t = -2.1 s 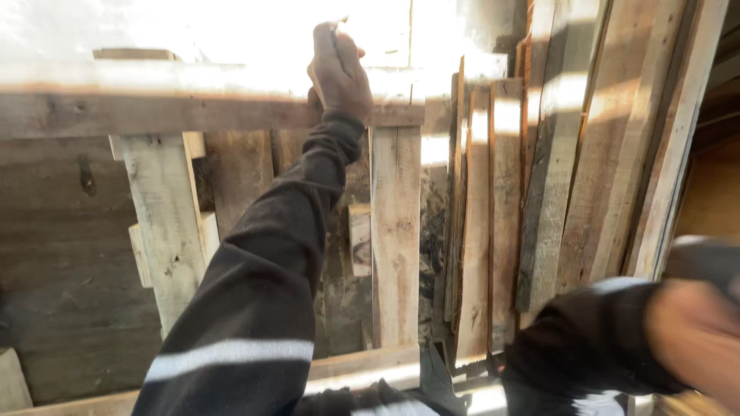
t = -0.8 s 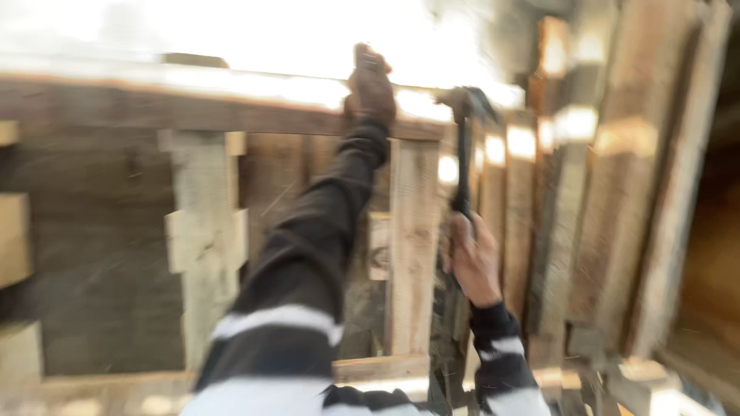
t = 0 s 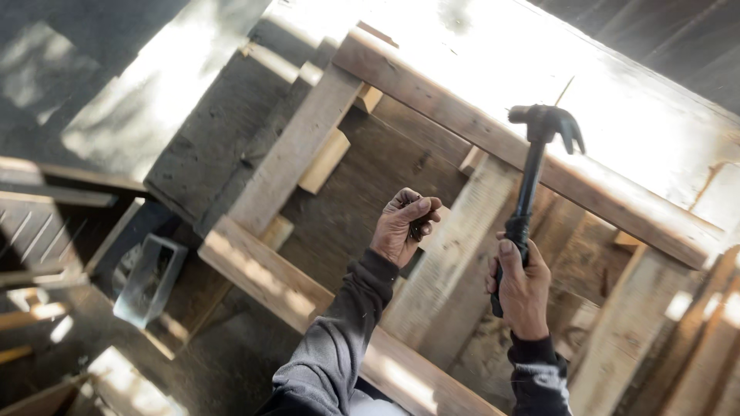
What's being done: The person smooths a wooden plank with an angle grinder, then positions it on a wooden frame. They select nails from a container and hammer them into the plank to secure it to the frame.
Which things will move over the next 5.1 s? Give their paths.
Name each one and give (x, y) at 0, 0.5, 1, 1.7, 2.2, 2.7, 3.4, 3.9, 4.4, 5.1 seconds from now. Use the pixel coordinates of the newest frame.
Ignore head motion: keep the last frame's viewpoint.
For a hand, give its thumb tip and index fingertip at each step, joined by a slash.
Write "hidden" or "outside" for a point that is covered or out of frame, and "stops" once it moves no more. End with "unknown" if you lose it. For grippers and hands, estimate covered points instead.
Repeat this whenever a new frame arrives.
black claw hammer: (531, 185) (462, 186) (409, 168) (407, 157) (405, 98) (388, 85) (437, 30) (454, 62) (385, 235) (392, 196)
handful of nails: (416, 229) (324, 133) (338, 72) hidden hidden hidden hidden hidden hidden hidden
single steel nail: hidden hidden (342, 25) (349, 33) (363, 45) (360, 45) (352, 39) stops
reddish wooden plank: (520, 148) (520, 148) (520, 148) (520, 148) (520, 148) (520, 148) (520, 148) (520, 148) (508, 152) (485, 152)
left hand: (422, 201)/(416, 201) (333, 107)/(329, 116) (342, 54)/(352, 57) (369, 61)/(365, 55) (380, 64)/(377, 58) (381, 64)/(379, 60) (359, 83)/(360, 86) (363, 87)/(364, 88) (382, 63)/(390, 54) (379, 73)/(384, 72)
right hand: (507, 244)/(498, 243) (429, 220)/(433, 224) (383, 195)/(389, 207) (386, 192)/(388, 206) (378, 144)/(383, 160) (370, 124)/(381, 143) (393, 96)/(397, 106) (404, 122)/(407, 143) (365, 267)/(372, 276) (437, 189)/(450, 175)

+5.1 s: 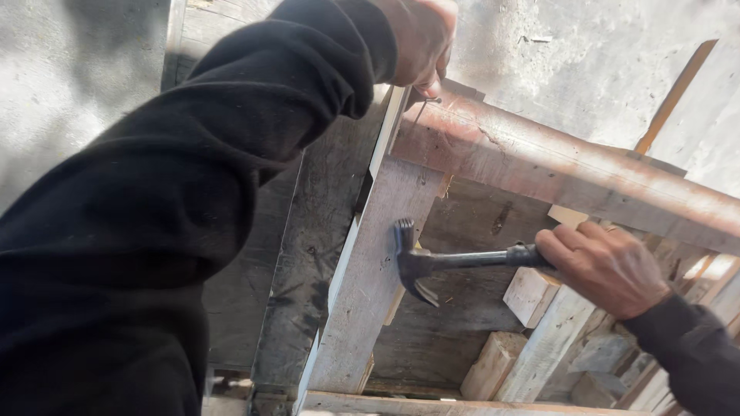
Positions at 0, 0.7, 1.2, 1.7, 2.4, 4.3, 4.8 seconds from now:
black claw hammer: (474, 260) (438, 269) (507, 235) (461, 88) (468, 86) outside (628, 345)
reddish wooden plank: (584, 176) (563, 173) (591, 167) stops
left hand: (435, 99)/(430, 77) (420, 79)/(401, 61) (416, 119)/(389, 100) (427, 115)/(409, 102) (422, 123)/(405, 105) (380, 69)/(370, 78) (389, 19)/(370, 31)
right hand: (540, 254)/(555, 235) (472, 308)/(482, 292) (503, 303)/(507, 294) (519, 152)/(563, 161) (550, 158)/(585, 167) outside (695, 303)/(668, 303)

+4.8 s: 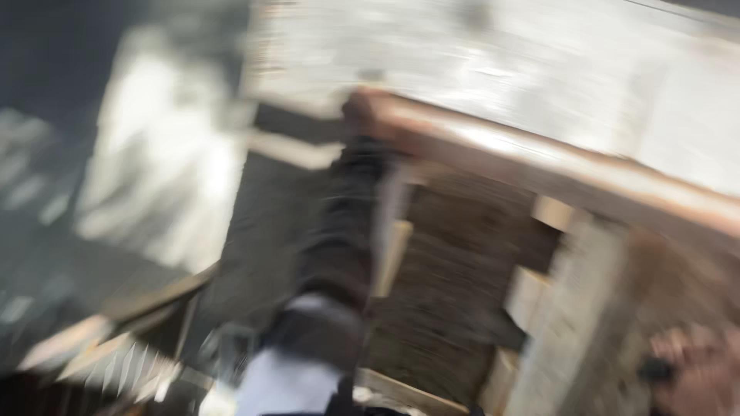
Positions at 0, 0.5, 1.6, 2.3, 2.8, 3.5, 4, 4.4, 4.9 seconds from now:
black claw hammer: (659, 371) (487, 166) (451, 187) (508, 121) (624, 210) (611, 217) (581, 202) (423, 140) (509, 285)
left hand: (378, 75)/(370, 86) (355, 55)/(359, 71) (349, 79)/(357, 87) (355, 84)/(353, 90) (346, 80)/(342, 84) (352, 84)/(346, 90) (352, 80)/(346, 86) (343, 80)/(337, 85) (329, 65)/(341, 74)
right hand: (728, 316)/(700, 321) (473, 197)/(478, 199) (442, 232)/(451, 236) (487, 216)/(466, 197) (590, 237)/(528, 197) (559, 234)/(513, 179) (533, 228)/(503, 157) (434, 172)/(444, 189) (501, 332)/(499, 338)

